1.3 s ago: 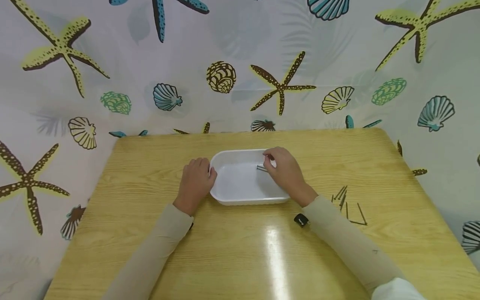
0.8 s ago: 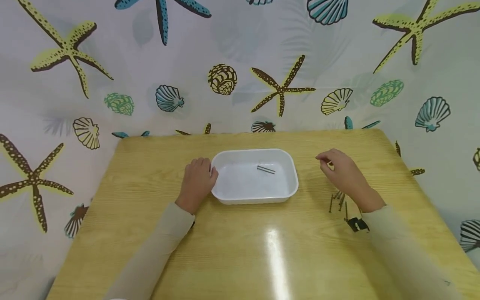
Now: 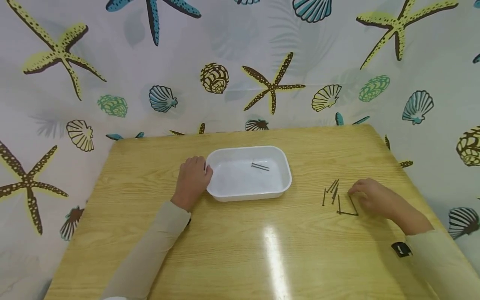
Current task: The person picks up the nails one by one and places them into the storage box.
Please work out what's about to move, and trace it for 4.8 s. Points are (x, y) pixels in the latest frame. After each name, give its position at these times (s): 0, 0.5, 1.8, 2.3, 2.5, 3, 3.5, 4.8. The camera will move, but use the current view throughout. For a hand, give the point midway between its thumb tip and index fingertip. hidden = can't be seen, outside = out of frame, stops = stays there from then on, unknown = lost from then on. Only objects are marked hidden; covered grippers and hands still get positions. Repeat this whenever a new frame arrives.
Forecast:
dark metal nail: (353, 205) (352, 207) (346, 203) (345, 196) (346, 195) (344, 195) (343, 195) (338, 178)
right hand: (349, 193) (344, 198) (348, 204) (347, 199) (348, 197) (346, 196) (345, 196) (340, 181)

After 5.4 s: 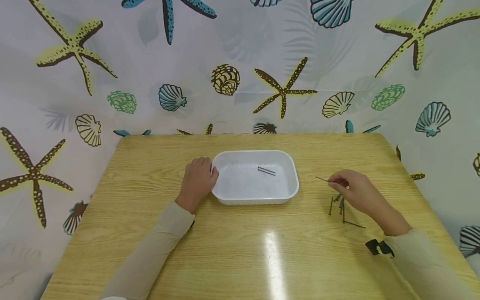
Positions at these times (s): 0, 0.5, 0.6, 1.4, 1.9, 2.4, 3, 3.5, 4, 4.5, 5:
dark metal nail: (323, 179) (301, 177) (297, 176) (268, 173) (264, 174) stops
right hand: (326, 183) (305, 180) (301, 180) (275, 178) (268, 176) stops

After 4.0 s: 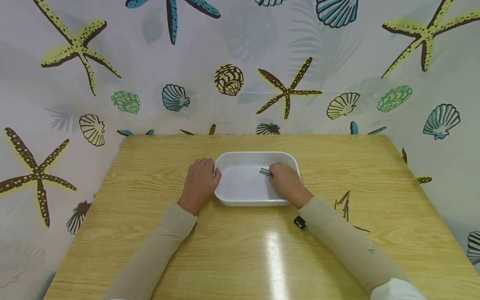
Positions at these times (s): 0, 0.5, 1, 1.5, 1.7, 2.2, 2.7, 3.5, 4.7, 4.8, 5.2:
right hand: (271, 175) (272, 176) (272, 176) (272, 175) (272, 175) (280, 169) (310, 168) (348, 186) (345, 194) stops

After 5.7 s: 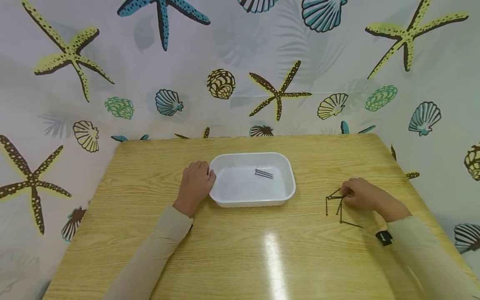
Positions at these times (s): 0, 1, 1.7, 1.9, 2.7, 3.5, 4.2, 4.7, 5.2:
dark metal nail: (337, 197) (337, 195) (334, 189) (331, 184) (313, 177) (284, 175) (266, 176) (261, 178) (261, 178)
right hand: (340, 195) (339, 195) (336, 191) (334, 186) (317, 181) (290, 178) (273, 178) (268, 178) (266, 178)

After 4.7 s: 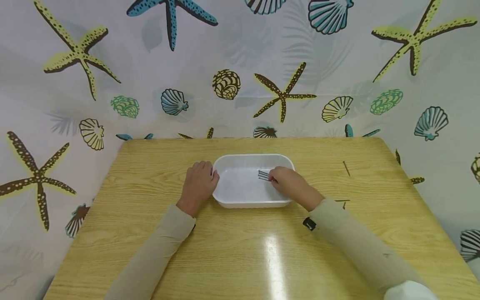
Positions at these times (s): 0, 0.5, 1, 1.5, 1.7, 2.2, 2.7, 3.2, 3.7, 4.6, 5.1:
right hand: (271, 179) (270, 180) (269, 178) (269, 178) (269, 178) (269, 178) (270, 173) (290, 160) (328, 159) (349, 168) (345, 168)

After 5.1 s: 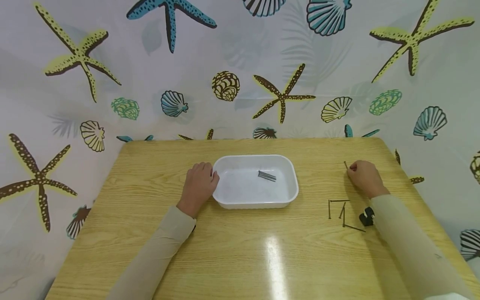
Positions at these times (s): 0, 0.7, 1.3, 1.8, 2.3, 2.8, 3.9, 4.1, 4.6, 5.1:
dark metal nail: (347, 167) (347, 167) (348, 169) (349, 170) (348, 169) (342, 167) (314, 162) (310, 163) (297, 167) (284, 172)
right hand: (345, 168) (346, 174) (348, 175) (348, 177) (346, 173) (340, 171) (316, 167) (312, 167) (300, 170) (288, 176)

